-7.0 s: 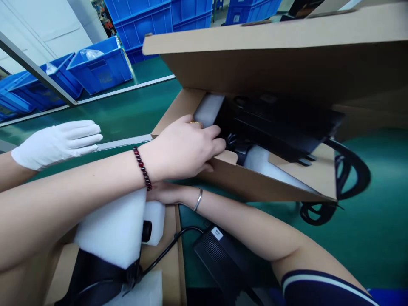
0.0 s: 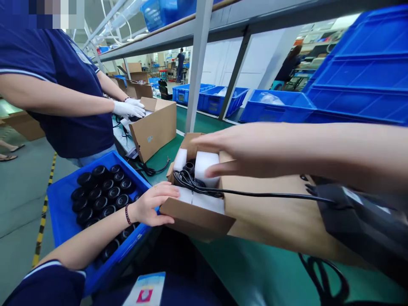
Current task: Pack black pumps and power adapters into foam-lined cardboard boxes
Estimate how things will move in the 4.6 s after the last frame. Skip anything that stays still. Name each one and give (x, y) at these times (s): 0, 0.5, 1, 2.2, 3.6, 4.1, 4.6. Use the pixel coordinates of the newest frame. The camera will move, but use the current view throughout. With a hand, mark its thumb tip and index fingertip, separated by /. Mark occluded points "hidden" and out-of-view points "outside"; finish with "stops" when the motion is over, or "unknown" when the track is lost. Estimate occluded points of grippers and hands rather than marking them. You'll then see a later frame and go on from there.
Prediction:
cardboard box with lid: (201, 200) (210, 203) (215, 193) (221, 199) (223, 202) (216, 199) (184, 175)
black power adapter with cord: (363, 225) (380, 211) (295, 170) (206, 167) (198, 164) (188, 170) (177, 154)
black pump with foam pads: (190, 174) (194, 185) (201, 190) (213, 193) (207, 192) (200, 195) (181, 174)
left hand: (172, 226)/(176, 204) (203, 234)/(202, 207) (240, 241)/(231, 209) (195, 185)/(204, 161) (189, 205)/(195, 187) (194, 218)/(182, 204) (173, 182)/(170, 178)

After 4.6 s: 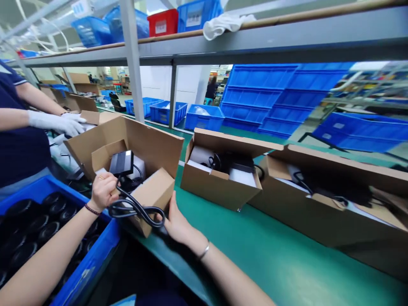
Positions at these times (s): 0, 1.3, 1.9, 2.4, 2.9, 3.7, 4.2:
cardboard box with lid: (131, 183) (136, 168) stops
cardboard box with lid: (220, 178) (202, 209) (194, 160) (202, 160) stops
cardboard box with lid: (319, 208) (319, 208) (320, 212) outside outside outside (245, 265)
black power adapter with cord: (122, 163) (122, 147) stops
black power adapter with cord: (338, 187) (338, 187) (339, 198) (338, 296) outside outside (260, 279)
black pump with foam pads: (129, 183) (129, 166) (129, 166) (129, 166) (129, 166) (129, 166) hidden
black pump: hidden hidden hidden (271, 291) (270, 285) (265, 295) (252, 257)
white foam block: hidden hidden hidden (266, 238) (249, 235) (238, 242) (242, 207)
left hand: (118, 192)/(118, 189) (209, 239)/(191, 221) (202, 170)/(196, 163) (250, 252)/(248, 217) (224, 202)/(227, 192) (210, 228)/(200, 236) (248, 179)/(239, 177)
right hand: (155, 217)/(171, 190) (287, 209)/(295, 211) (292, 214)/(306, 216) outside/(311, 268) outside/(310, 268) outside/(355, 299) (276, 303)/(244, 255)

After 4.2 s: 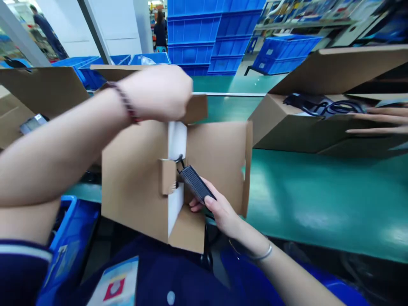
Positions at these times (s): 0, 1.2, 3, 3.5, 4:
cardboard box with lid: (159, 178) (164, 176) (148, 186) stops
black power adapter with cord: (198, 186) (243, 185) hidden hidden (228, 193)
black pump: (177, 173) (177, 184) hidden (188, 190) (188, 190)
black slotted filter cap: hidden hidden (4, 305) (75, 256) (252, 136)
white foam block: (177, 140) (181, 160) hidden hidden hidden
left hand: (174, 111)/(167, 113) (190, 136)/(182, 141) (31, 277)/(21, 280) unknown
right hand: (205, 194)/(193, 177) (261, 188)/(245, 171) unknown

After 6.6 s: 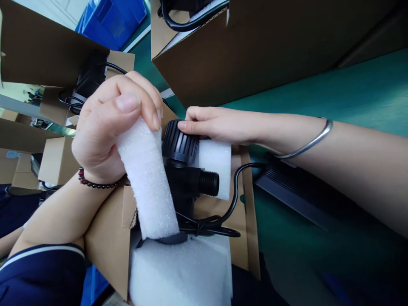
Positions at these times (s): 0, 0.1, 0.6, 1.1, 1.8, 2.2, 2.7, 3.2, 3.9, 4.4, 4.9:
white foam block: (148, 178) (150, 179) (150, 176) (157, 174) (150, 166) (149, 166) (149, 166) (150, 169) (148, 170) (148, 165) (148, 169)
right hand: (168, 128)/(192, 130) (168, 136)/(191, 131) (174, 143)/(184, 133) unknown

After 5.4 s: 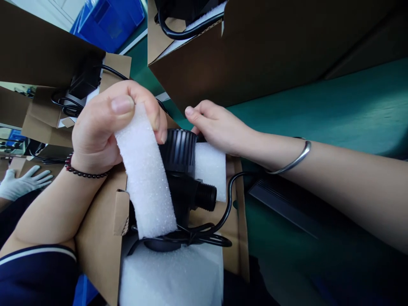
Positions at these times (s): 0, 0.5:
left hand: (148, 101)/(159, 138) (159, 99)/(159, 132)

